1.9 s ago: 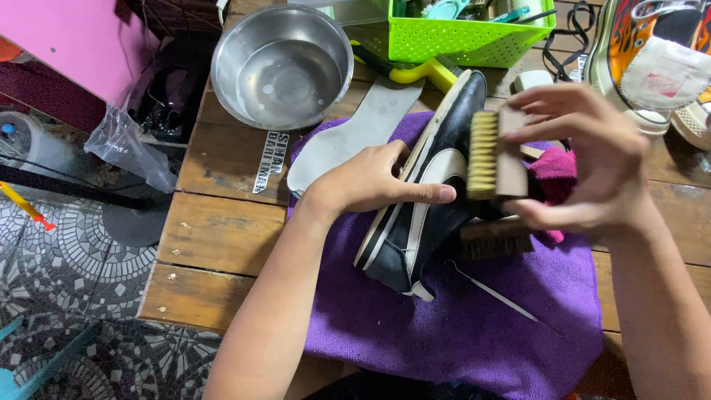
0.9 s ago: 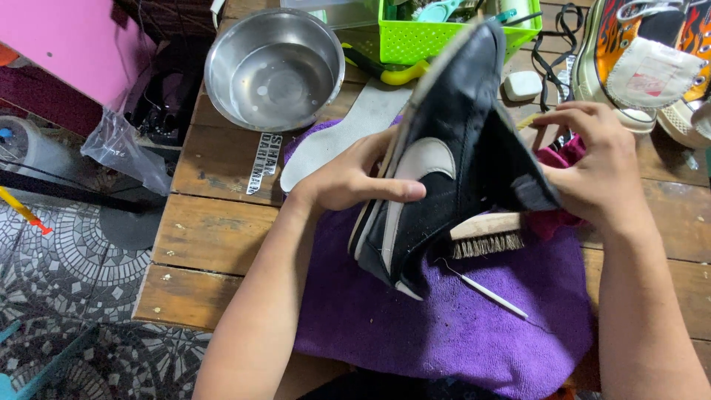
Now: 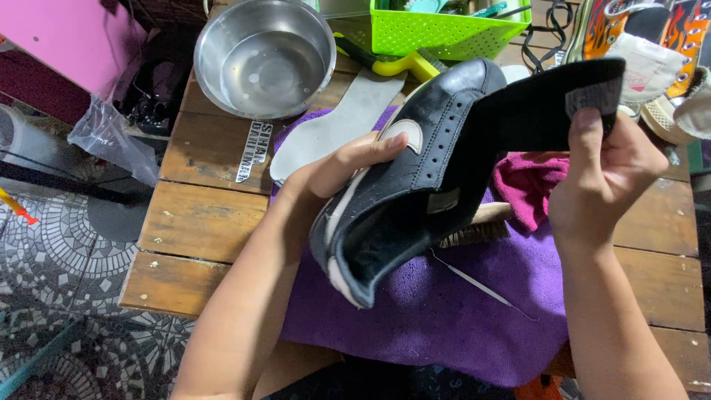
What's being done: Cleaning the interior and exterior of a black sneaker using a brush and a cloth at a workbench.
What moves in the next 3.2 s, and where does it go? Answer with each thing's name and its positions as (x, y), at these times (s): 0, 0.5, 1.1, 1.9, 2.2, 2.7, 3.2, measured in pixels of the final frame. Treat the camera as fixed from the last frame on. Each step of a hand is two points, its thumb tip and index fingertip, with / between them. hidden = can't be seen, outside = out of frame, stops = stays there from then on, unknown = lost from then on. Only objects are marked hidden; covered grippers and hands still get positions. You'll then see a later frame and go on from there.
black sneaker with white swoosh: (411, 183) (403, 194) (385, 202) (373, 242) (365, 237) (396, 222) (410, 226)
left hand: (406, 139)/(438, 156) (410, 151)/(425, 184) (396, 154)/(413, 184) (404, 161)/(359, 190) (427, 157)/(421, 139) (422, 115)/(412, 142) (424, 108)/(380, 152)
right hand: (591, 108)/(586, 161) (501, 130)/(537, 91) (525, 128)/(518, 113) (474, 147)/(471, 145) (461, 163)/(476, 123) (473, 244)/(468, 209) (476, 239)/(481, 212)

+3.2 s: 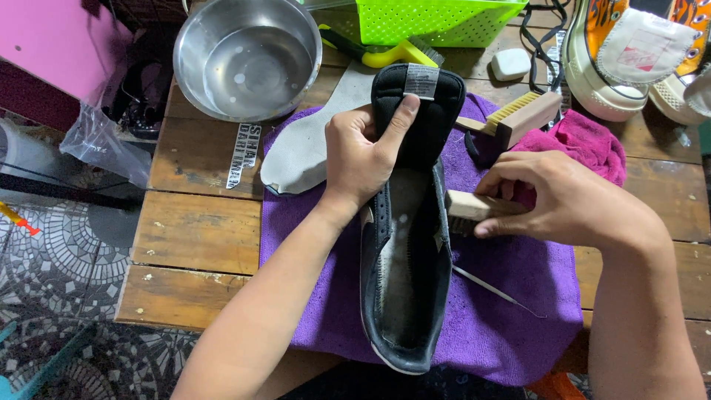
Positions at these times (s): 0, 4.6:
left hand: (416, 103)/(371, 151) (423, 122)/(403, 138)

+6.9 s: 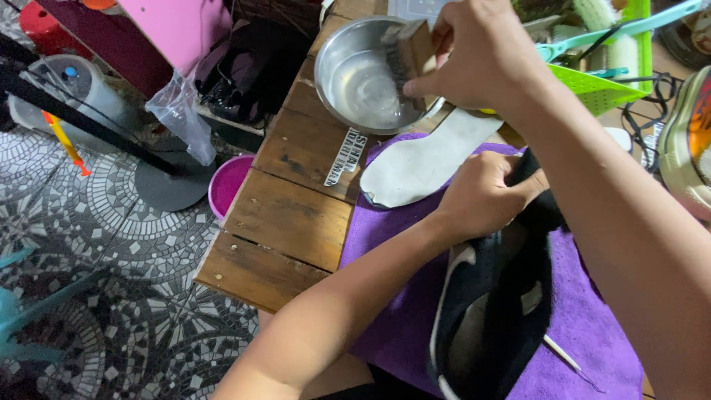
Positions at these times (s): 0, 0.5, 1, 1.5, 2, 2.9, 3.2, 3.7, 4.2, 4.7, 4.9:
black sneaker with white swoosh: (497, 289) (508, 304) (504, 303) (505, 306) (506, 300) (518, 298) (518, 301) (520, 305) (523, 299) (519, 300) (517, 297)
wooden brush with dark bristles: (413, 61) (422, 64) (435, 73) (444, 67) (478, 50) (627, 234) (681, 208) (629, 215) (611, 210) (610, 192) (601, 184)
left hand: (549, 174)/(501, 192) (557, 199)/(518, 219) (537, 201)/(549, 200) (544, 199)/(548, 194) (539, 189)/(545, 179) (517, 169)/(534, 170) (521, 173)/(536, 174) (528, 169)/(542, 161) (537, 159)/(491, 182) (530, 154)/(507, 184) (526, 154)/(511, 184)
right hand: (412, 85)/(438, 57) (427, 96)/(447, 62) (431, 103)/(457, 72) (433, 102)/(464, 72) (458, 76)/(488, 62) (606, 263)/(613, 222) (653, 228)/(682, 196) (578, 231)/(607, 192) (544, 248)/(598, 180) (546, 245)/(563, 167) (546, 243)/(542, 166)

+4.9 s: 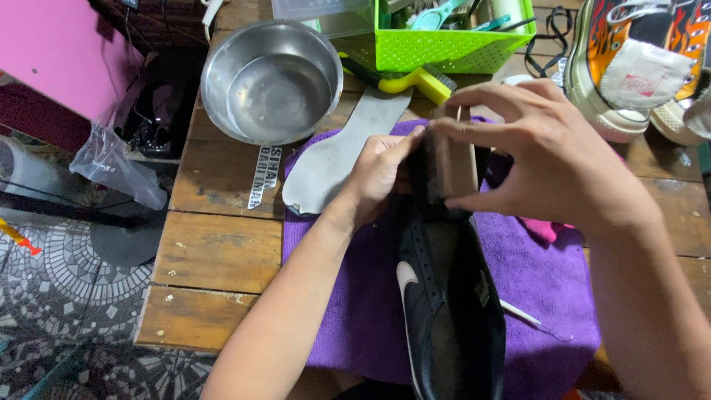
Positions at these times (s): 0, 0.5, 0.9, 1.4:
wooden brush with dark bristles: (450, 158) (444, 175) (450, 182) (449, 166)
left hand: (424, 129)/(417, 163) (416, 131)/(418, 160) (408, 171)/(434, 162) (436, 164)/(434, 164)
right hand: (453, 216)/(423, 143) (450, 218)/(416, 153) (453, 229)/(426, 160) (455, 226)/(436, 107)

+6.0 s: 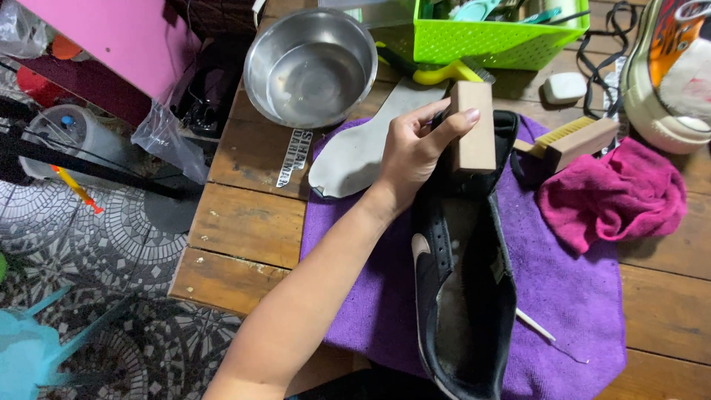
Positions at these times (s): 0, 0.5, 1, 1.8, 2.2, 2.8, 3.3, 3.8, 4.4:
black sneaker with white swoosh: (464, 256) (464, 258) (462, 257) (466, 224) (465, 269) (462, 254) (460, 248) stops
wooden brush with dark bristles: (472, 128) (473, 133) (472, 128) (459, 152) (475, 140) (481, 179) (499, 160) (481, 154) (473, 156)
left hand: (475, 116)/(467, 106) (476, 118)/(469, 109) (475, 116)/(480, 110) (451, 112)/(469, 107) (457, 137)/(473, 136) (444, 123)/(462, 133) (440, 120)/(466, 117) (441, 118)/(421, 148) (446, 122)/(430, 150)

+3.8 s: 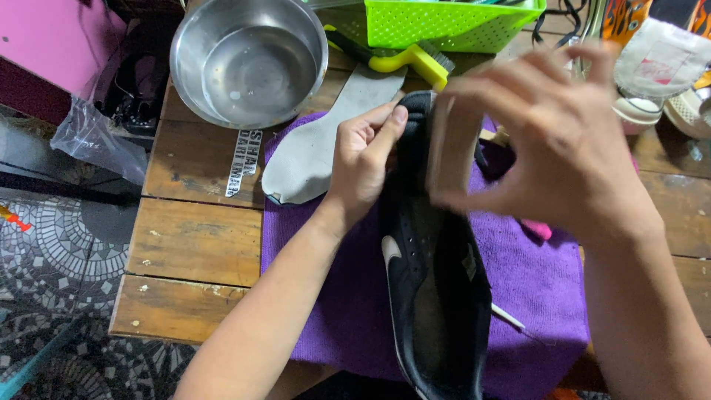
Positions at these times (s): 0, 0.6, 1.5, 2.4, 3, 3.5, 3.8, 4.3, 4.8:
wooden brush with dark bristles: (450, 150) (442, 153) (430, 165) (444, 164) (460, 152) (468, 154) (471, 142) (473, 145) (463, 172)
left hand: (404, 110)/(385, 143) (409, 114)/(395, 145) (387, 103)/(418, 129) (414, 128)/(426, 131) (414, 125)/(409, 144) (415, 125)/(432, 122) (416, 125)/(420, 140) (413, 124)/(423, 134) (415, 121)/(427, 129)
right hand: (438, 170)/(444, 102) (438, 191)/(434, 99) (416, 212)/(407, 112) (433, 205)/(414, 105) (435, 203)/(454, 102) (437, 212)/(470, 103) (440, 193)/(480, 100) (436, 200)/(500, 114) (441, 228)/(449, 127)

